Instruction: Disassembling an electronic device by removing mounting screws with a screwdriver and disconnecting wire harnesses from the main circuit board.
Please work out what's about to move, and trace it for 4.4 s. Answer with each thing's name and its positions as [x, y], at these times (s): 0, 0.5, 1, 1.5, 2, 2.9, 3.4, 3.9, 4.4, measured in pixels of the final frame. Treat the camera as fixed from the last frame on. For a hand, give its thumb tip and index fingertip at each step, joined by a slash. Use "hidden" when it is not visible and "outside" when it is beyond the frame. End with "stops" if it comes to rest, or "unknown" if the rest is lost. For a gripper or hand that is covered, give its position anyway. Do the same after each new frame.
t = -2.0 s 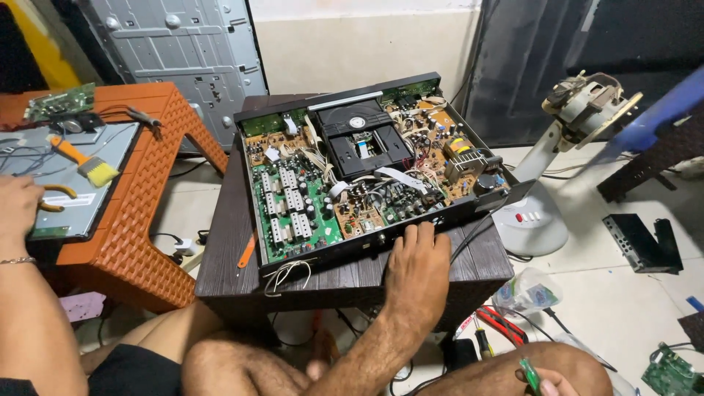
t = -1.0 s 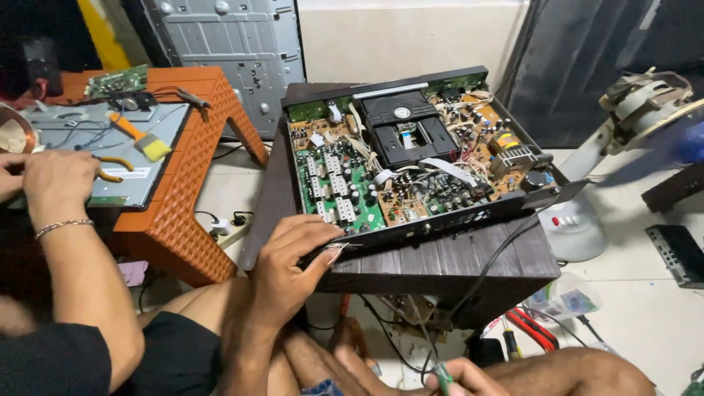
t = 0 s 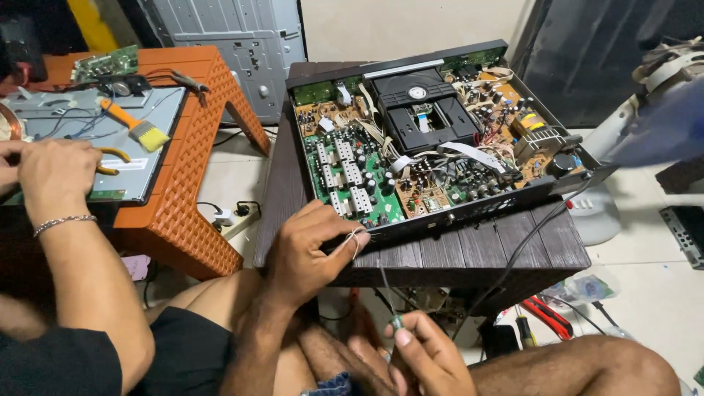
right hand: [403, 337]/[389, 336] [393, 325]/[376, 331] [395, 321]/[369, 328] [403, 326]/[370, 332] [405, 323]/[372, 330] [405, 324]/[372, 330] [409, 321]/[377, 327] [407, 324]/[376, 329] [398, 323]/[372, 328]

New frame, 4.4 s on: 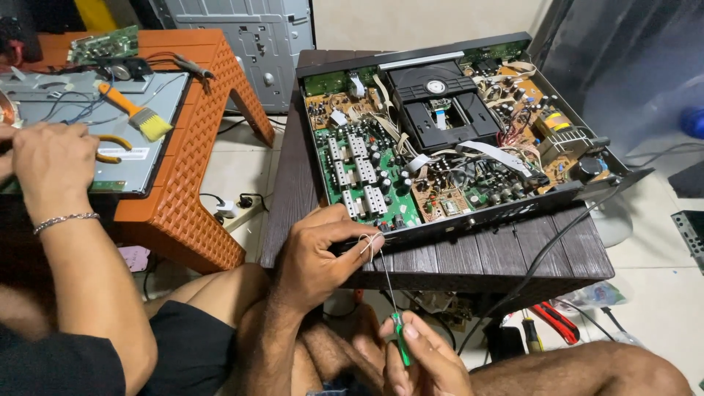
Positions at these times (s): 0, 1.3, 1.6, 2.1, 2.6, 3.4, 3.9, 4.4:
green-handled screwdriver: [397, 319] [399, 316] [398, 311] [406, 304] [405, 301] [402, 302] [411, 305] [392, 294]
left hand: [378, 242]/[377, 236] [376, 244]/[378, 237] [376, 244]/[378, 238] [380, 242]/[380, 237] [379, 245]/[380, 240] [387, 255]/[372, 243] [384, 254]/[373, 242] [359, 274]/[345, 259]
right hand: [410, 327]/[383, 330] [408, 311]/[381, 317] [388, 313]/[376, 317] [401, 306]/[391, 290] [399, 300]/[388, 285] [397, 287]/[385, 291] [413, 288]/[385, 271] [398, 295]/[387, 294]

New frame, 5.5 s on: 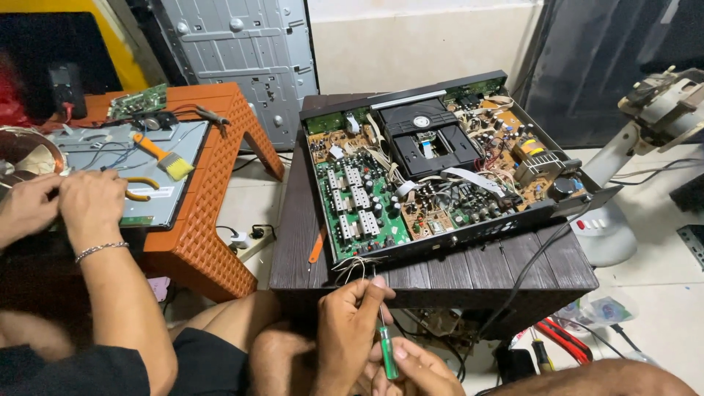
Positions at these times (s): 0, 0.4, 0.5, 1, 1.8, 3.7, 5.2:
green-handled screwdriver: [383, 330] [381, 330] [381, 328] [381, 328] [390, 327] [482, 349] [462, 359]
left hand: [380, 284]/[392, 301] [377, 281]/[391, 300] [378, 282]/[391, 296] [375, 279]/[390, 292] [375, 285]/[369, 275] [274, 361]/[286, 334] unknown
right hand: [400, 351]/[374, 355] [399, 353]/[373, 355] [393, 359]/[381, 357] [401, 354]/[376, 362] [403, 359]/[393, 349] [492, 378]/[474, 360] [474, 382]/[450, 366]

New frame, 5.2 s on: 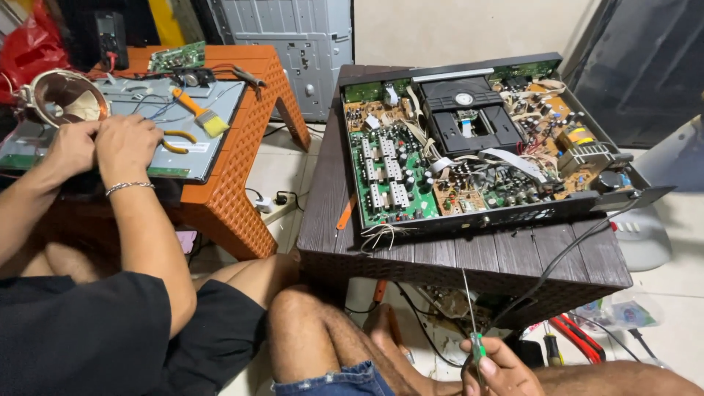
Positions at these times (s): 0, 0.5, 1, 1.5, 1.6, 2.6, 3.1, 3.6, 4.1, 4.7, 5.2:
green-handled screwdriver: [476, 339] [535, 304] [500, 283] [528, 283] [534, 290] [556, 294] [560, 320] [481, 309] [396, 297] [402, 301] [401, 301]
right hand: [486, 362]/[463, 345] [536, 331]/[539, 298] [505, 304]/[506, 272] [531, 303]/[539, 275] [539, 312]/[545, 284] [555, 320]/[564, 288] [567, 345]/[571, 313] unknown

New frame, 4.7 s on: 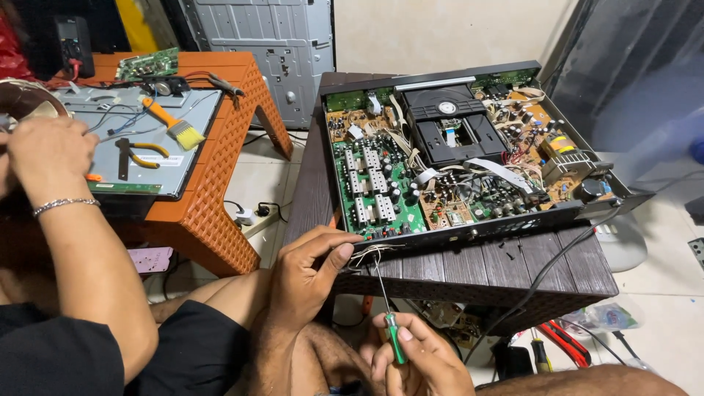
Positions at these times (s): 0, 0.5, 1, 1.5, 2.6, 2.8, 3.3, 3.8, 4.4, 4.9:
looped white wire: [368, 254] [368, 255] [370, 256] [378, 246] stops
left hand: [353, 249]/[360, 241] [351, 248]/[358, 242] [359, 272]/[362, 243] [363, 247]/[362, 247] stops

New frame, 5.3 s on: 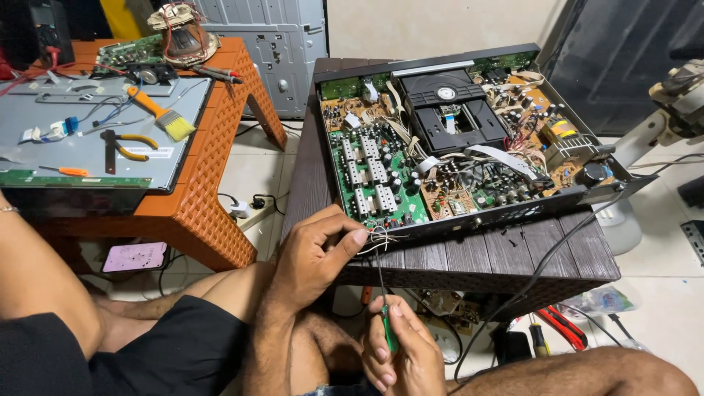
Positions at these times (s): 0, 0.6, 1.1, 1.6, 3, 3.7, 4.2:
green-handled screwdriver: [386, 311] [386, 310] [395, 305] [391, 292] [385, 278] [379, 314] [377, 313]
left hand: [364, 234]/[363, 244] [363, 237]/[365, 245] [362, 238]/[363, 246] [364, 237]/[365, 244] [354, 260]/[346, 269] [377, 263]/[385, 266] [374, 262]/[387, 270]
right hand: [399, 306]/[372, 304] [385, 310]/[364, 295] [399, 293]/[374, 301] [387, 290]/[366, 296] [386, 284]/[384, 299] [389, 337]/[372, 354] [393, 338]/[363, 349]

